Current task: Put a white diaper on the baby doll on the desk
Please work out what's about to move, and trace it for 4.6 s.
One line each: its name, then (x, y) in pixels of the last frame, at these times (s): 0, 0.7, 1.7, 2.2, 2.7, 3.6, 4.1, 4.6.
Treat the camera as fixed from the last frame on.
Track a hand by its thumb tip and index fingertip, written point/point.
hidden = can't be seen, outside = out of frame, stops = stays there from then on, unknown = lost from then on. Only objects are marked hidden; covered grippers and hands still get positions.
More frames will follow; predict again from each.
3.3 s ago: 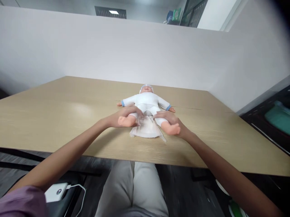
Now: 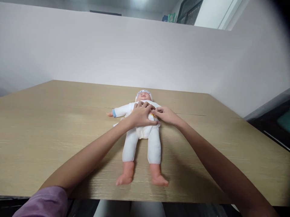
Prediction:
left hand: (159, 123)/(154, 111) (131, 116)/(133, 111) (135, 108)/(133, 115) (135, 113)/(131, 110) (138, 141)/(134, 141) (140, 137)/(135, 138) (140, 136)/(136, 135) (139, 136)/(132, 127)
right hand: (151, 110)/(157, 116) (157, 126)/(152, 114) (132, 116)/(141, 116) (143, 111)/(145, 110) (150, 142)/(152, 143) (145, 142)/(145, 137) (143, 143)/(146, 138) (150, 135)/(155, 131)

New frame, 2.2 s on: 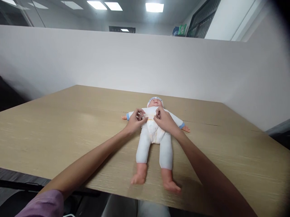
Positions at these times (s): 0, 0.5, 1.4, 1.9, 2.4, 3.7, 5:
baby doll in white outfit: (155, 122) (155, 122) (155, 122) (155, 122) (155, 122) (155, 122) (156, 128)
white diaper: (155, 130) (156, 132) (157, 133) (157, 133) (157, 133) (157, 135) (158, 137)
left hand: (149, 118)/(145, 116) (152, 145)/(148, 144) (153, 141)/(148, 141) (153, 141)/(149, 139) (152, 141)/(145, 131) (153, 136)/(152, 135) (142, 121)/(136, 117)
right hand: (156, 117)/(158, 116) (162, 147)/(164, 149) (158, 147)/(158, 142) (156, 147)/(158, 143) (162, 140)/(167, 136) (162, 139)/(162, 141) (171, 122)/(171, 119)

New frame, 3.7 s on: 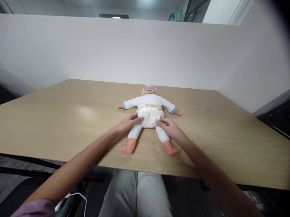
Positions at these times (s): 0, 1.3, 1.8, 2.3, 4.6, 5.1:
baby doll in white outfit: (150, 108) (150, 113) outside outside outside outside
white diaper: (150, 116) (151, 120) outside outside hidden (151, 188)
left hand: (146, 117)/(146, 118) (136, 107)/(131, 105) unknown
right hand: (155, 121)/(155, 123) (164, 107)/(164, 105) (191, 208)/(176, 175) outside unknown

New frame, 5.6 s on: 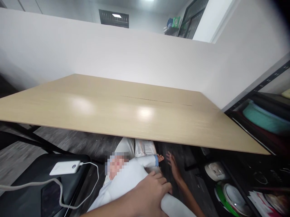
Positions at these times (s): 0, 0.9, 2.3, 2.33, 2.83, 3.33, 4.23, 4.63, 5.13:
baby doll in white outfit: (141, 188) (143, 196) (148, 114) (148, 112) (146, 101) (146, 97) stops
white diaper: (145, 148) (145, 148) (145, 148) (145, 148) (145, 148) (145, 148) (149, 161) (154, 164) (146, 153)
left hand: outside/(169, 196) (108, 191)/(97, 166) (134, 107)/(129, 106) (134, 106)/(129, 105) (133, 97)/(130, 94) (133, 90)/(134, 87) (152, 156)/(149, 161) (155, 186)/(153, 177) (144, 155)/(143, 155)
right hand: (170, 154)/(165, 149) (152, 159)/(151, 148) (163, 112)/(166, 112) (162, 110)/(165, 111) (159, 102)/(160, 100) (160, 100)/(163, 94) (153, 154)/(152, 155) (162, 177)/(162, 164) (149, 153)/(148, 154)

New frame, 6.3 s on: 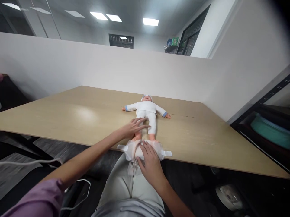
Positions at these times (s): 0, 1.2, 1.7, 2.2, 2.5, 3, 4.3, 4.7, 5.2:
baby doll in white outfit: (146, 112) (144, 103) (143, 104) (146, 108) (146, 110) stops
white diaper: (138, 156) (145, 133) (145, 129) (145, 125) (145, 125) (145, 125) (146, 118) stops
left hand: (134, 132)/(150, 127) (151, 105)/(154, 99) (150, 107)/(155, 100) (144, 120)/(148, 116) (127, 129)/(140, 125) (137, 128)/(141, 125) unknown
right hand: (140, 157)/(139, 145) (142, 121)/(141, 114) unknown

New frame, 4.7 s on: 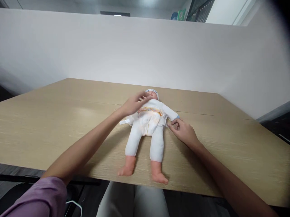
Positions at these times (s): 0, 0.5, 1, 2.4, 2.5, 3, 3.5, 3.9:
left hand: (151, 98)/(151, 100) (164, 121)/(162, 114) (157, 122)/(162, 109) (127, 117)/(121, 122) (127, 112)/(122, 118) (142, 103)/(140, 112) (141, 111)/(136, 110) (144, 143)/(141, 141)
right hand: (169, 125)/(173, 126) (171, 119)/(176, 125) (159, 115)/(160, 115) (139, 113)/(146, 116) (139, 113)/(147, 116) (141, 110)/(147, 115) (148, 110)/(152, 109) (155, 143)/(154, 142)

